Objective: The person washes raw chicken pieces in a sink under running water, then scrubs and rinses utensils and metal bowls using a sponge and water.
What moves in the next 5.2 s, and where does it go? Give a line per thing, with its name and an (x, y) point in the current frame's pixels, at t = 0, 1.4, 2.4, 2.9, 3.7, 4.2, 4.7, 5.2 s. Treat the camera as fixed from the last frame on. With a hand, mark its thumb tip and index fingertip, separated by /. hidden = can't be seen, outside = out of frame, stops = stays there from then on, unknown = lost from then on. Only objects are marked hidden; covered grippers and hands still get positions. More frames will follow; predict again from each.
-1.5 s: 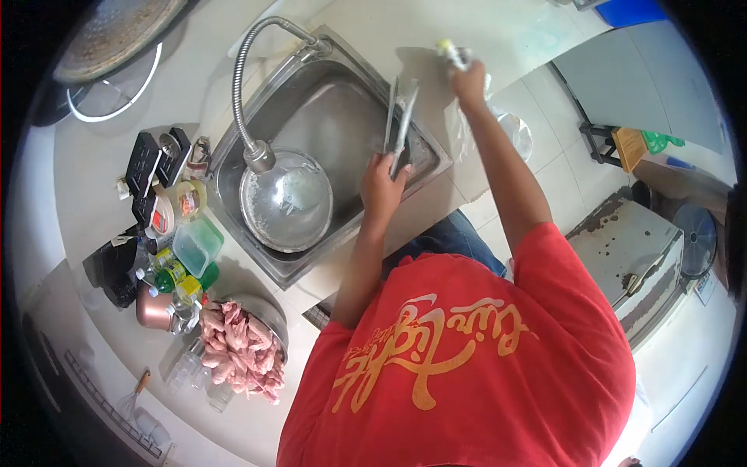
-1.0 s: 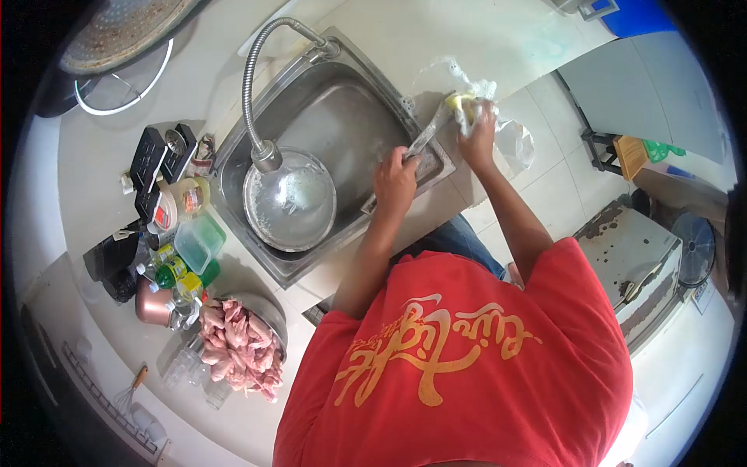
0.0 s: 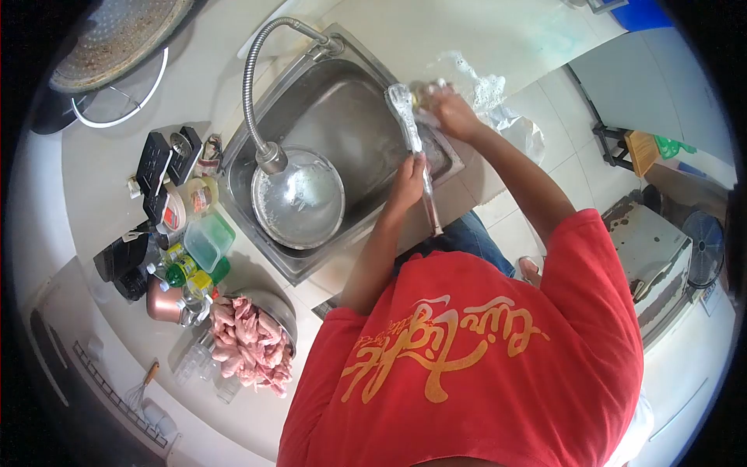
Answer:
metal tongs: (417, 152) (438, 133) (443, 116) (414, 76) (378, 46) stops
yellow-green sponge: (427, 97) (467, 86) (482, 60) (508, 51) (368, 171) (337, 191) (318, 205) hidden
stainless steel bowl: (298, 198) (298, 198) (298, 198) (298, 198) (301, 196) (270, 210) stops
left hand: (418, 151)/(426, 165) (429, 145)/(425, 157) (435, 147)/(424, 151) (415, 110)/(399, 103) (300, 235)/(281, 243) (275, 235)/(273, 242) (279, 236)/(284, 245) (268, 220)/(253, 212)
right hand: (424, 116)/(419, 103) (468, 109)/(471, 89) (488, 71)/(481, 51) (496, 57)/(504, 49) (376, 182)/(366, 156) (321, 221)/(303, 216) (324, 214)/(324, 204) (312, 225)/(306, 222)

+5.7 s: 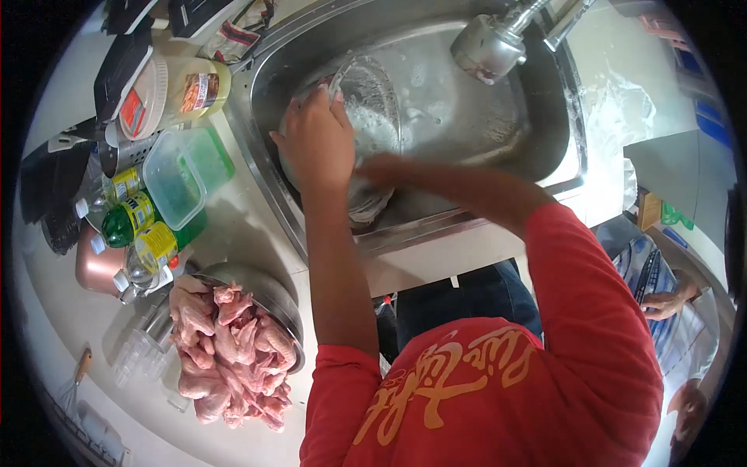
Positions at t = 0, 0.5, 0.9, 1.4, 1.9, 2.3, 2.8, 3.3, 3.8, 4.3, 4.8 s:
yellow-green sponge: hidden hidden hidden hidden hidden hidden hidden (388, 91) (387, 108) hidden hidden
stainless steel bowl: (356, 135) (372, 133) (377, 132) (384, 129) (386, 134) (382, 139) (391, 136) (397, 137) (399, 131) (409, 135) (401, 135)
left hand: (338, 97)/(323, 91) (342, 85)/(332, 85) (339, 87)/(331, 83) (365, 80)/(346, 73) (370, 78)/(351, 75) (362, 77)/(346, 90) (374, 76)/(355, 77) (370, 73)/(350, 86) (380, 74)/(357, 75) (392, 72)/(364, 72) (393, 73)/(363, 70)
right hand: (366, 179)/(358, 177) (324, 133)/(305, 126) (323, 91)/(308, 91) (325, 115)/(306, 121) (367, 189)/(368, 182) (330, 176)/(321, 176) (350, 210)/(346, 194) (389, 62)/(372, 59) (378, 69)/(360, 63) (368, 185)/(363, 172) (370, 113)/(370, 111)

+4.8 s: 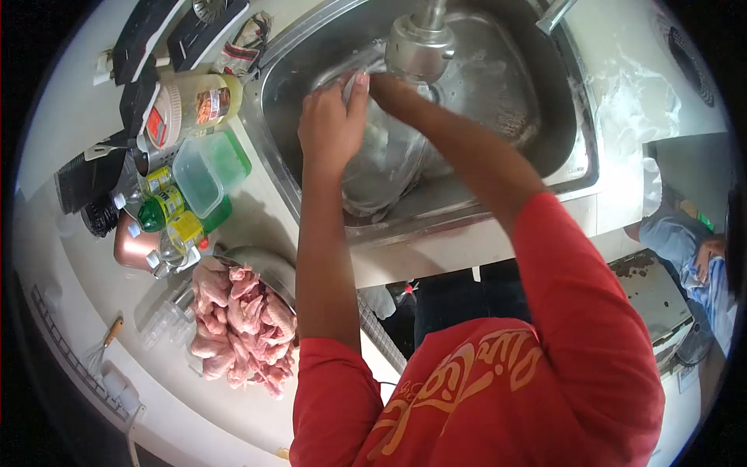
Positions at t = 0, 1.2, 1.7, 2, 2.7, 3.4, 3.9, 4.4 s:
yellow-green sponge: hidden hidden hidden hidden hidden (395, 114) (376, 141) (357, 170)
stainless steel bowl: (375, 138) (393, 138) (401, 135) (394, 137) stops
left hand: (364, 80)/(345, 77) (380, 72)/(361, 88) (385, 65)/(367, 81) (380, 74)/(371, 75) (376, 75)/(366, 81) (374, 74)/(365, 95) (369, 72)/(362, 89) (368, 72)/(360, 90)
right hand: (379, 110)/(381, 107) (354, 157)/(356, 151) (357, 111)/(357, 114) (363, 155)/(369, 153) (378, 172)/(380, 170) (384, 135)/(384, 121) (344, 102)/(337, 88) (357, 173)/(356, 161)

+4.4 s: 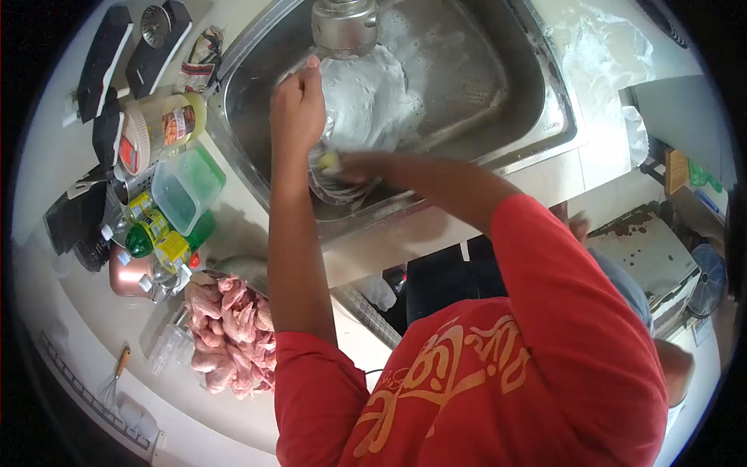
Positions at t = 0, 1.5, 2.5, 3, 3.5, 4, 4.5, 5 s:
yellow-green sponge: (330, 163) hidden (327, 185) (341, 184) (346, 109) (273, 120) (185, 198) (185, 198)
stainless steel bowl: (350, 120) (352, 124) (349, 117) (355, 119) (343, 130) (310, 142) (362, 108) (349, 114)
left hand: (313, 62)/(312, 82) (317, 66)/(315, 70) (316, 64)/(316, 84) (316, 65)/(316, 70) (319, 68)/(320, 75) (288, 133)/(276, 119) (320, 153)/(314, 154) (306, 154)/(300, 151)
right hand: (329, 167)/(328, 155) (332, 170)/(335, 162) (339, 190)/(336, 183) (353, 191)/(356, 185) (327, 106)/(317, 115) (227, 184)/(221, 150) (320, 128)/(319, 130) outside

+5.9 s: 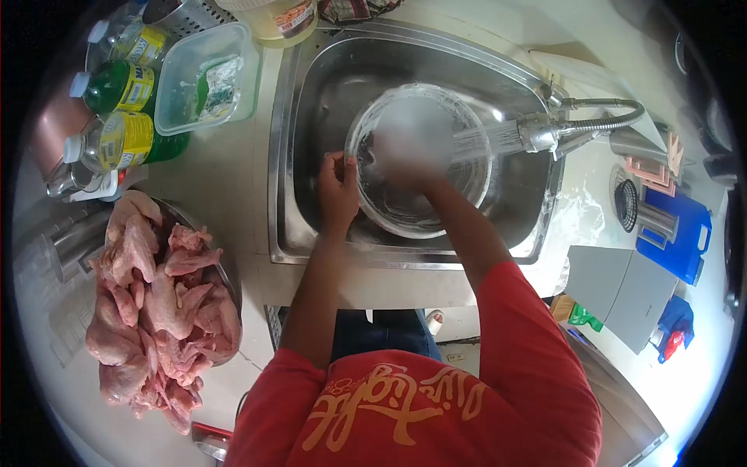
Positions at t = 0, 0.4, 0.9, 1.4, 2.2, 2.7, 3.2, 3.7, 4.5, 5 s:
stainless steel bowl: (418, 161) (422, 162) (415, 145) (420, 133) (408, 125) (410, 124) (409, 124) (413, 129) stops
left hand: (353, 157)/(350, 158) (359, 162)/(354, 162) (372, 174)/(363, 177) (366, 162)/(360, 167) (362, 160)/(363, 169) (360, 154)/(359, 163) (358, 159)/(358, 165) (435, 141)/(429, 145) (437, 134)/(461, 140) (452, 99)/(443, 97)
right hand: (385, 156)/(382, 135) (389, 161)/(398, 134) (386, 142)/(390, 114) (392, 127)/(406, 101) (398, 130)/(393, 115) (391, 126)/(395, 118) (396, 127)/(400, 121) (399, 98)/(405, 95) (426, 22)/(386, 26) (445, 129)/(438, 107)

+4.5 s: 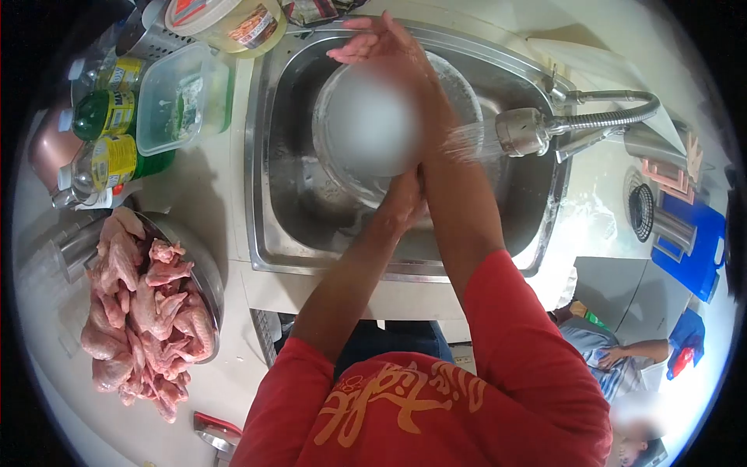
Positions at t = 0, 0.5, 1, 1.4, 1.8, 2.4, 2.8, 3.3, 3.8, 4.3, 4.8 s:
stainless steel bowl: (398, 130) (398, 130) (398, 130) (398, 130) (439, 151) (467, 157) (459, 156) (445, 152) (439, 149) (430, 148) (423, 143)
left hand: (411, 138)/(444, 142) (427, 97)/(425, 95) (412, 125)/(423, 131) (325, 144)/(309, 128) (371, 153)/(367, 146) (400, 155)/(401, 149) (389, 162)/(391, 162) (369, 167)/(380, 180) (328, 149)/(365, 156) (330, 170)/(363, 180) (332, 176)/(362, 185)
right hand: (390, 13)/(347, 24) (420, 132)/(416, 106) (439, 139)/(433, 121) (461, 124)/(449, 115) (457, 118)/(441, 117) (431, 167)/(410, 166) (440, 146)/(427, 136) (430, 116)/(416, 108) (408, 141)/(396, 138) (398, 148)/(382, 145) (398, 158)/(381, 154)

